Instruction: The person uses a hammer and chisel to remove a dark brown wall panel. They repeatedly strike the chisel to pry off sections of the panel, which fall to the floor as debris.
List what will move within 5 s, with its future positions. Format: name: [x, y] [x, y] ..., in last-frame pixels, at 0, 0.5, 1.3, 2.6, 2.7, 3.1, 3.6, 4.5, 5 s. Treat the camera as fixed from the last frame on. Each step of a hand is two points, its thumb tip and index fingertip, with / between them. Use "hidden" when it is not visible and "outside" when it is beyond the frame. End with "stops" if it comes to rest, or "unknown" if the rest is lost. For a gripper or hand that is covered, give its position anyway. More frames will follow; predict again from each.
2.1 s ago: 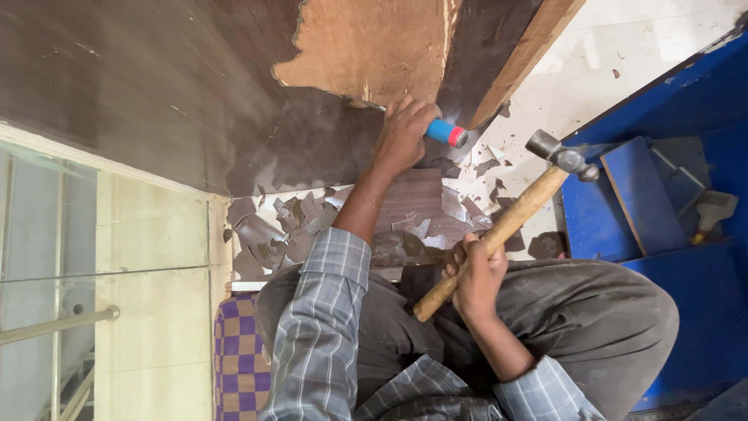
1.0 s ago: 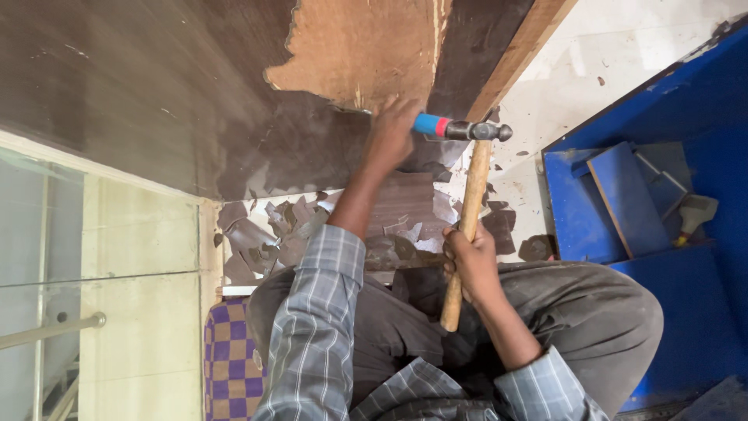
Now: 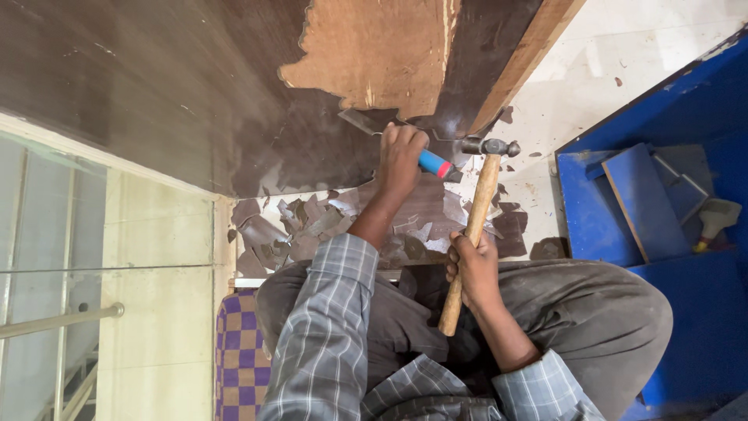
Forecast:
ball-peen hammer with wooden handle: [477, 218] [483, 216] [500, 226] [492, 219] [492, 220] [510, 211] [534, 213] [531, 220] [515, 222]
chisel with blue and red handle: [400, 145] [402, 138] [409, 128] [419, 136] [424, 138] [449, 181] [467, 178] [463, 183] [458, 186]
left hand: [416, 151]/[425, 142] [420, 151]/[427, 133] [426, 139]/[435, 129] [445, 145]/[447, 124] [452, 149]/[450, 126] [474, 191]/[476, 191] [466, 321]/[479, 304] [417, 299]/[427, 279] [387, 143]/[374, 121]
right hand: [454, 234]/[459, 241] [458, 232]/[464, 240] [455, 243]/[458, 249] [466, 236]/[468, 241] [467, 232]/[470, 239] [512, 213]/[492, 220] [512, 221]/[505, 221] [514, 223]/[506, 229] [518, 223]/[503, 230]

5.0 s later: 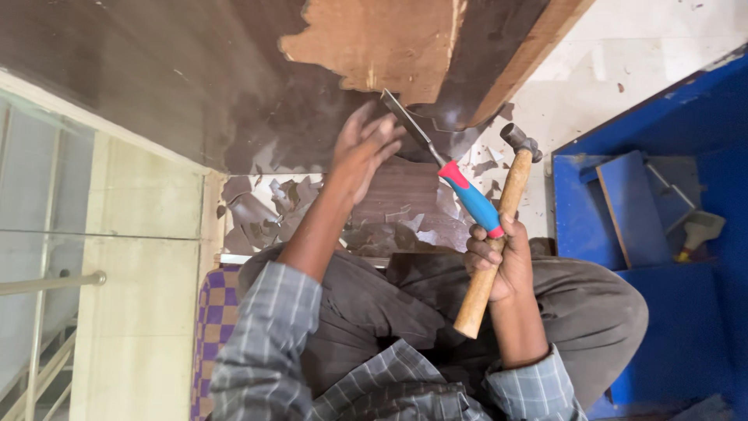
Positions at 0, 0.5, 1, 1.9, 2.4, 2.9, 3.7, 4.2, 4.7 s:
ball-peen hammer with wooden handle: [506, 216] [497, 219] [496, 218] [545, 202] [494, 207] [424, 203] [356, 229] [381, 190] [373, 192]
chisel with blue and red handle: [452, 175] [447, 178] [445, 175] [464, 169] [349, 86] [350, 84] [355, 86] stops
left hand: [384, 125]/[373, 103] [359, 96]/[371, 100] [369, 103]/[372, 101] [469, 186]/[476, 180] [357, 95]/[345, 79] [357, 99]/[350, 80] [358, 99]/[351, 80] [357, 97]/[349, 79] [363, 98]/[357, 80]
right hand: [509, 218]/[493, 224] [510, 216]/[490, 223] [508, 215]/[487, 220] [514, 215]/[506, 219] [469, 227]/[471, 236] [419, 246]/[434, 243] [383, 245]/[392, 219] [394, 218]/[409, 192] [382, 214]/[404, 195]

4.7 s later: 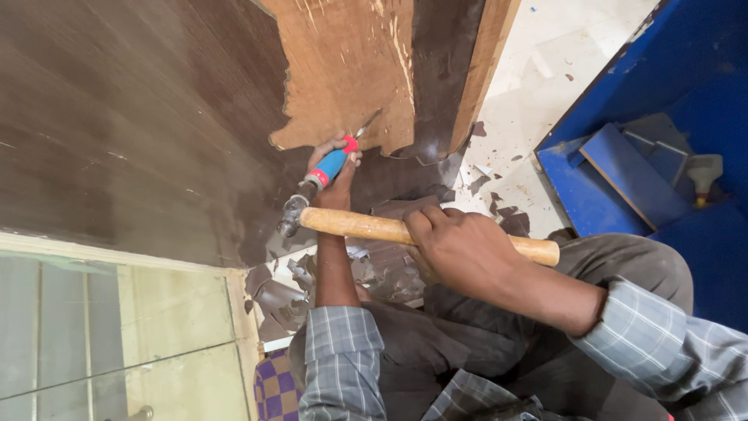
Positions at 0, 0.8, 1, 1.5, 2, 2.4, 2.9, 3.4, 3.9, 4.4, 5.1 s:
ball-peen hammer with wooden handle: [395, 232] [392, 225] [374, 242] [379, 233] [408, 222] [404, 229] [407, 224] [410, 220] [418, 222] [478, 205] [646, 93]
chisel with blue and red handle: [347, 146] [342, 146] [338, 146] [361, 156] [373, 134] [374, 135] [372, 135] [373, 132] [381, 148] [388, 176] [488, 109]
left hand: [354, 157]/[344, 144] [348, 154]/[337, 143] [343, 152]/[331, 140] [367, 161]/[359, 151] [382, 144]/[372, 133] [383, 145]/[372, 136] [380, 145]/[371, 134] [381, 142]/[371, 132] [390, 154]/[381, 144] [403, 177]/[394, 162] [509, 102]/[514, 89]
right hand: [410, 248]/[423, 224] [401, 249]/[416, 225] [390, 264]/[405, 238] [391, 259]/[413, 235] [423, 251]/[447, 228] [425, 258]/[450, 236] [422, 247]/[447, 226] [423, 243]/[444, 220] [431, 251]/[447, 231] [460, 221]/[468, 227] [609, 113]/[614, 121]

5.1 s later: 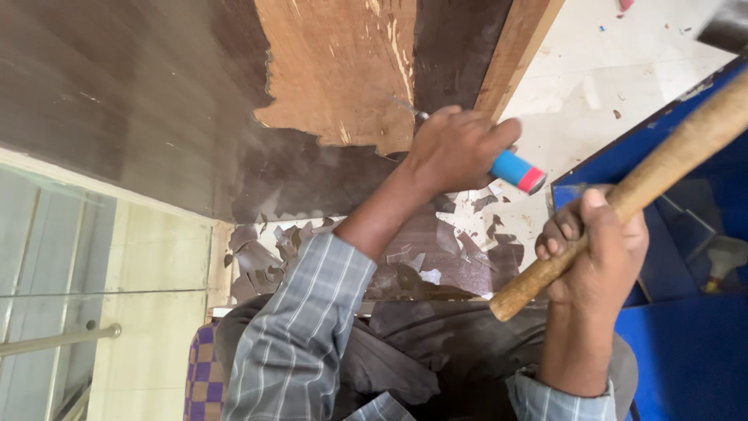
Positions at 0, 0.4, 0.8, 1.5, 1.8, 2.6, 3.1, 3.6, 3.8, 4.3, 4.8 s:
ball-peen hammer with wooden handle: [637, 189] [658, 230] [657, 230] [610, 206] [650, 220] [621, 227] [604, 233] [564, 222] [564, 225] [592, 222] [587, 224]
chisel with blue and red handle: [473, 147] [497, 127] [496, 117] [498, 97] [470, 103] [489, 100] [483, 102] [480, 99] [478, 96] [455, 107] [458, 95]
left hand: [499, 146]/[505, 134] [528, 145]/[541, 128] [530, 137]/[541, 114] [536, 110]/[541, 91] [508, 117]/[512, 98] [529, 116]/[531, 99] [521, 120]/[526, 102] [516, 114]/[520, 97] [516, 110]/[517, 93] [492, 124]/[494, 108] [496, 114]/[499, 97]
right hand: [589, 198]/[593, 208] [610, 228]/[609, 236] [608, 232]/[609, 237] [556, 224]/[558, 230] [589, 228]/[589, 234] [575, 231]/[572, 238] [544, 240]/[543, 247] [528, 236]/[530, 242] [527, 234]/[528, 241] [543, 238]/[543, 245] [539, 243]/[540, 250]

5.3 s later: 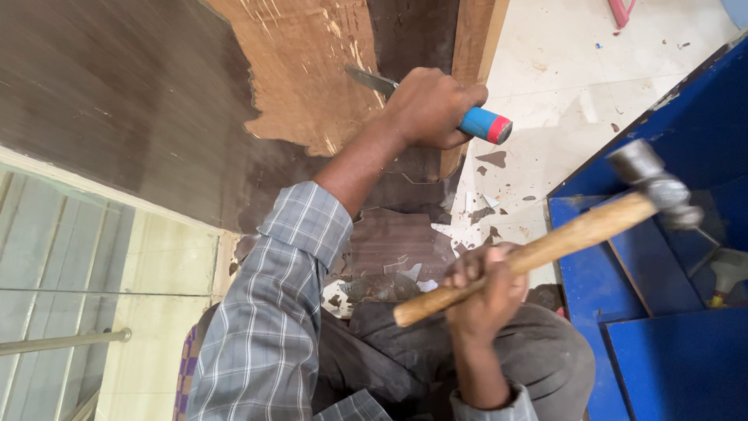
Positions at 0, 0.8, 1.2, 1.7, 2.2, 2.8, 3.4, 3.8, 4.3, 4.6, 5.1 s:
ball-peen hammer with wooden handle: [555, 243] [526, 224] [473, 226] [426, 247] [422, 239] [424, 235] [423, 240] [427, 231] [426, 231] [420, 247] [417, 235]
chisel with blue and red handle: [430, 103] [419, 107] [368, 203] [359, 230] [353, 227] [349, 199] [341, 157] [343, 158] stops
left hand: [469, 127]/[470, 109] [455, 126]/[457, 111] [389, 217]/[395, 204] [375, 239]/[379, 219] [383, 230]/[373, 218] [366, 206]/[376, 207] [374, 177]/[366, 154] [375, 178]/[369, 153] [380, 176]/[377, 156] [382, 173]/[377, 148] [374, 165]/[371, 140]
right hand: [490, 250]/[493, 255] [481, 240]/[483, 245] [448, 237]/[452, 242] [407, 254]/[415, 258] [403, 250]/[411, 255] [403, 248]/[411, 254] [408, 254]/[412, 258] [408, 250]/[413, 251] [406, 252]/[410, 256] [398, 263]/[402, 271] [400, 256]/[405, 265]

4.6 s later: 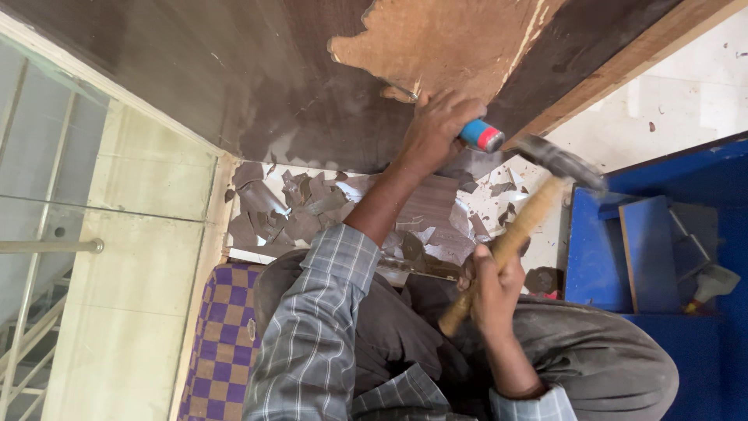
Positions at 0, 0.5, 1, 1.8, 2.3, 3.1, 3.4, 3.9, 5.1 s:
ball-peen hammer with wooden handle: [515, 236] [516, 224] [517, 227] [520, 226] [539, 226] [481, 229] [491, 227] [487, 212] [400, 136]
chisel with blue and red handle: [442, 115] [438, 111] [435, 115] [426, 123] [424, 116] [412, 146] [407, 104] [364, 80] [363, 90]
left hand: [469, 140]/[482, 111] [462, 129]/[478, 100] [454, 136]/[468, 113] [448, 137]/[461, 117] [441, 126]/[450, 112] [447, 167]/[439, 156] [436, 111]/[416, 99] [391, 90]/[371, 73] [382, 97]/[369, 61]
right hand: [485, 249]/[486, 257] [490, 242]/[492, 252] [488, 241]/[487, 251] [493, 239]/[491, 250] [503, 240]/[502, 248] [464, 237]/[465, 245] [472, 236]/[472, 244] [467, 240]/[467, 244] [409, 194]/[435, 201]

